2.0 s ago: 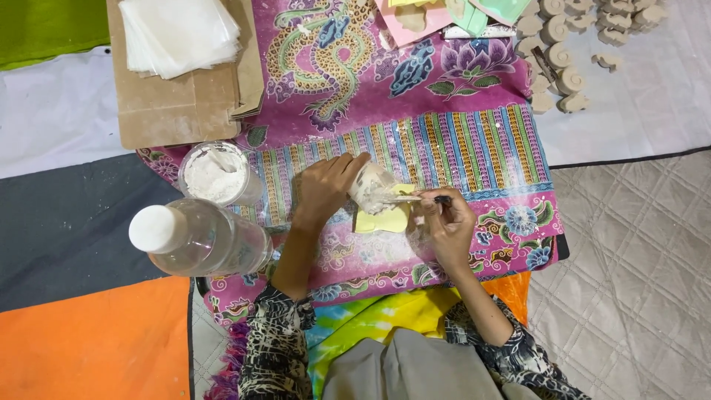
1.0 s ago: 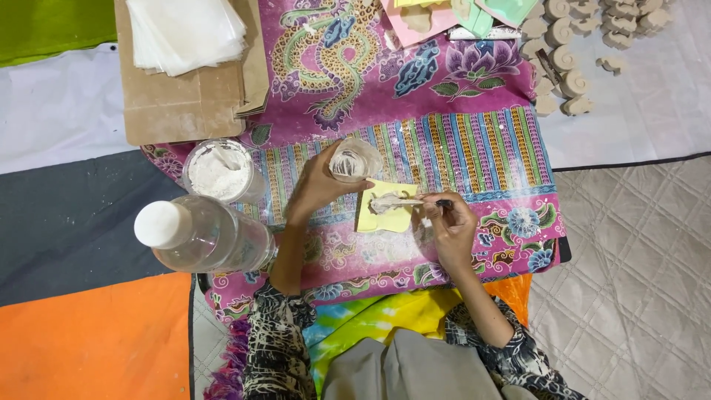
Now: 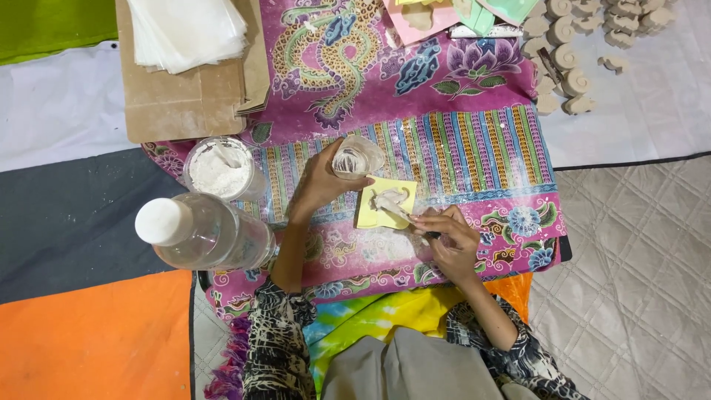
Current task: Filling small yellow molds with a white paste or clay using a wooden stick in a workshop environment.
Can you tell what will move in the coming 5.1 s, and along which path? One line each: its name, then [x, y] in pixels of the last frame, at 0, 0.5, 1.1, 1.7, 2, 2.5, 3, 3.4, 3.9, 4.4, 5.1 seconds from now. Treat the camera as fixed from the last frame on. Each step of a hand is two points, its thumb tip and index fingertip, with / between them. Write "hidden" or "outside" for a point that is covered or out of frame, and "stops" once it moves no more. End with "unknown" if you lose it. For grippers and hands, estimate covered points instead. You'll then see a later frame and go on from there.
paste-coated stick with black end: [404, 216] [413, 208] [411, 198] [412, 197] [415, 196] [411, 200] [415, 197] [416, 197] [409, 214] [393, 226] [403, 225]
right hand: [418, 229]/[420, 229] [426, 212]/[425, 209] [421, 198]/[418, 195] [426, 196]/[426, 192] [428, 194]/[427, 191] [424, 202]/[422, 200] [427, 196]/[428, 192] [429, 197]/[430, 193] [418, 221]/[415, 219] [399, 258]/[399, 249] [418, 246]/[412, 242]

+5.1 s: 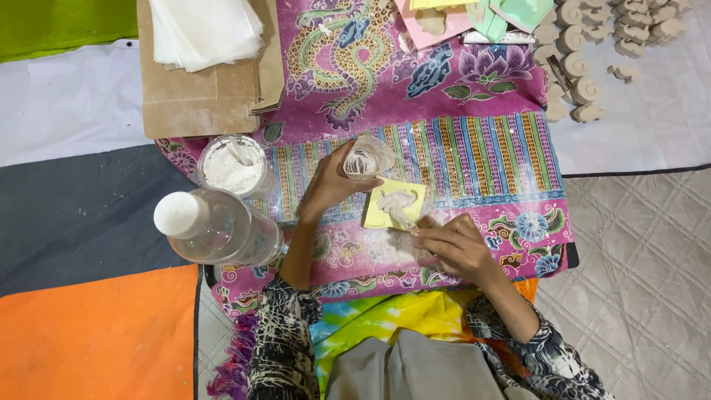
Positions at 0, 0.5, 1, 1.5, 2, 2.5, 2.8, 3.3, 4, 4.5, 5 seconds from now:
small clear plastic cup of paste: [367, 159] [365, 159] [366, 159] [368, 160] [368, 160] [367, 165] [365, 174] [363, 178] [365, 179] [359, 181] [365, 186]
paste-coated stick with black end: [408, 224] [417, 208] [416, 200] [423, 193] [429, 187] [445, 185] [407, 192] [379, 194] [388, 188] [367, 193] [367, 193]
left hand: [371, 187]/[361, 154] [373, 187]/[363, 154] [372, 187]/[362, 154] [371, 183]/[361, 151] [378, 186]/[368, 150] [381, 173]/[372, 145] [385, 177]/[364, 145] [384, 179]/[364, 147] [386, 187]/[379, 155] [379, 195]/[371, 155] [383, 201]/[381, 161]
right hand: [422, 246]/[416, 242] [435, 209]/[432, 207] [428, 199]/[426, 194] [436, 192]/[437, 187] [448, 179]/[449, 174] [480, 177]/[479, 171] [430, 196]/[436, 197] [380, 197]/[378, 196] [401, 188]/[397, 185] [371, 195]/[368, 194] [378, 188]/[370, 193]

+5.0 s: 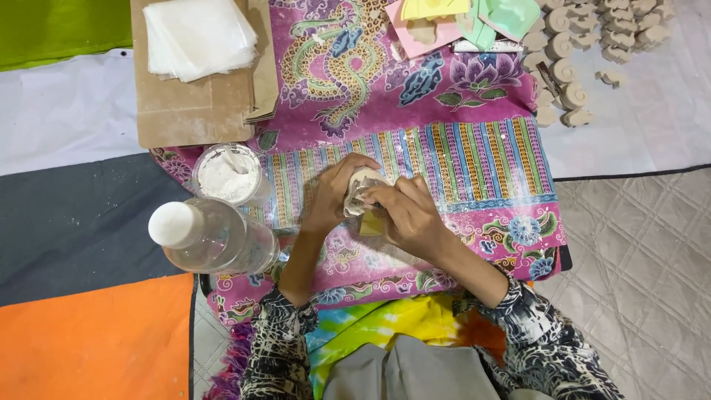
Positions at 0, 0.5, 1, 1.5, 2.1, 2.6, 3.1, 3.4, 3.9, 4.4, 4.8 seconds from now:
small clear plastic cup of paste: [362, 191] [368, 192] [368, 185] [375, 183] [377, 184] [371, 184] [373, 186] [368, 185] [366, 185] [372, 187] [367, 182]
paste-coated stick with black end: [364, 198] [370, 199] [390, 189] [385, 193] [387, 187] [388, 191] [397, 185] [390, 184] [389, 188] [396, 182] [387, 177]
left hand: [380, 205]/[377, 166] [387, 199]/[381, 168] [389, 191]/[377, 161] [385, 192]/[377, 163] [384, 189]/[379, 159] [383, 188]/[375, 157] [382, 185]/[370, 160] [378, 180]/[362, 160] [376, 178]/[359, 160] [382, 186]/[366, 161] [375, 181]/[359, 157]
right hand: [374, 193]/[367, 198] [380, 196]/[372, 199] [406, 188]/[398, 185] [385, 193]/[385, 196] [390, 184]/[388, 183] [392, 187]/[387, 186] [397, 183]/[399, 184] [399, 183]/[397, 182] [395, 187]/[395, 186] [401, 179]/[403, 174] [390, 176]/[392, 173]

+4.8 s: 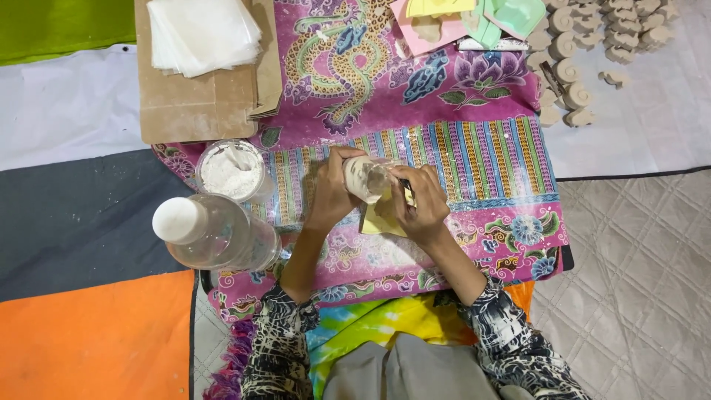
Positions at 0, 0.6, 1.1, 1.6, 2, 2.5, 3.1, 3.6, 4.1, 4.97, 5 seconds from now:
paste-coated stick with black end: [389, 173] [387, 169] [387, 168] [388, 169] [390, 170] [393, 171] [402, 161] [396, 184] [390, 186] [403, 186] [403, 185]
left hand: [376, 177]/[360, 153] [369, 176]/[352, 157] [371, 175]/[351, 157] [368, 172]/[350, 158] [365, 172]/[349, 158] [363, 169]/[351, 161] [363, 170]/[351, 156] [383, 180]/[357, 149] [379, 170]/[358, 153] [382, 179]/[362, 157] [382, 179]/[362, 157]
right hand: [392, 172]/[393, 169] [393, 166]/[393, 162] [397, 164]/[393, 160] [397, 166]/[392, 162] [398, 168]/[393, 165] [401, 169]/[395, 168] [409, 158]/[404, 155] [410, 184]/[405, 181] [396, 184]/[390, 184] [423, 189]/[416, 189] [423, 190]/[416, 190]

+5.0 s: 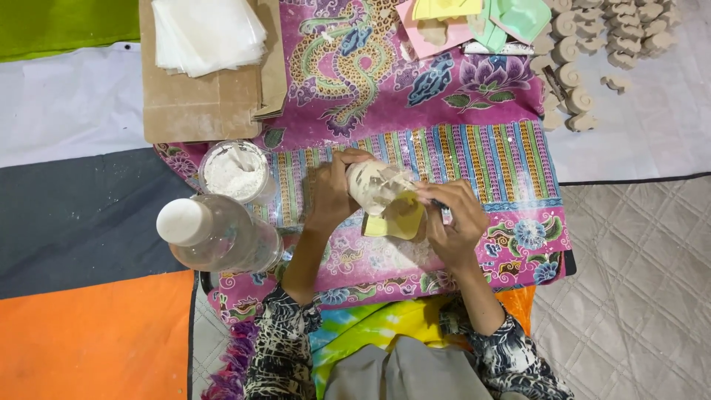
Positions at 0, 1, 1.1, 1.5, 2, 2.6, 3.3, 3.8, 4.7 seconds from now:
paste-coated stick with black end: [407, 187] [400, 198] [399, 198] [400, 195] [384, 201] [392, 208] [398, 212] [418, 198] [422, 201]
left hand: [385, 180]/[365, 157] [385, 180]/[369, 160] [385, 179]/[369, 160] [385, 180]/[369, 162] [387, 195]/[371, 160] [387, 188]/[382, 170] [384, 178]/[382, 163] [382, 174]/[383, 162] [377, 161]/[374, 158]
right hand: [426, 191]/[419, 191] [406, 199]/[404, 200] [403, 198]/[401, 200] [406, 191]/[402, 189] [390, 201]/[385, 202] [402, 206]/[395, 206] [409, 215]/[400, 214] [433, 197]/[426, 200] [432, 200]/[430, 202]

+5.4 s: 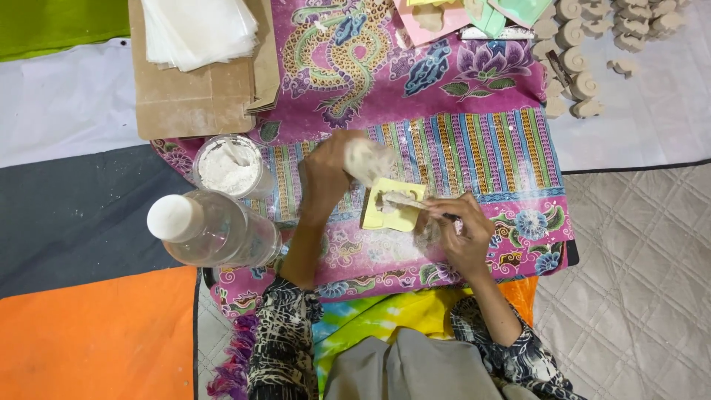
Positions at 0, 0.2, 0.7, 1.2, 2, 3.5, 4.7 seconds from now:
small clear plastic cup of paste: [368, 161] [352, 146] [361, 154] [362, 154] [364, 167] [378, 186] [358, 150]
paste-coated stick with black end: [420, 206] [410, 212] [404, 220] [410, 221] [445, 194] [429, 191] [433, 197]
left hand: [364, 148]/[354, 139] [372, 166]/[348, 135] [373, 186]/[360, 151] [373, 184]/[359, 154] [376, 175]/[365, 147] [379, 171]/[374, 155] [368, 174]/[349, 144]
right hand: [436, 208]/[432, 210] [426, 219]/[422, 225] [422, 232]/[416, 237] [432, 251]/[425, 243] [477, 191]/[476, 190] [443, 190]/[439, 188] [453, 195]/[452, 193]

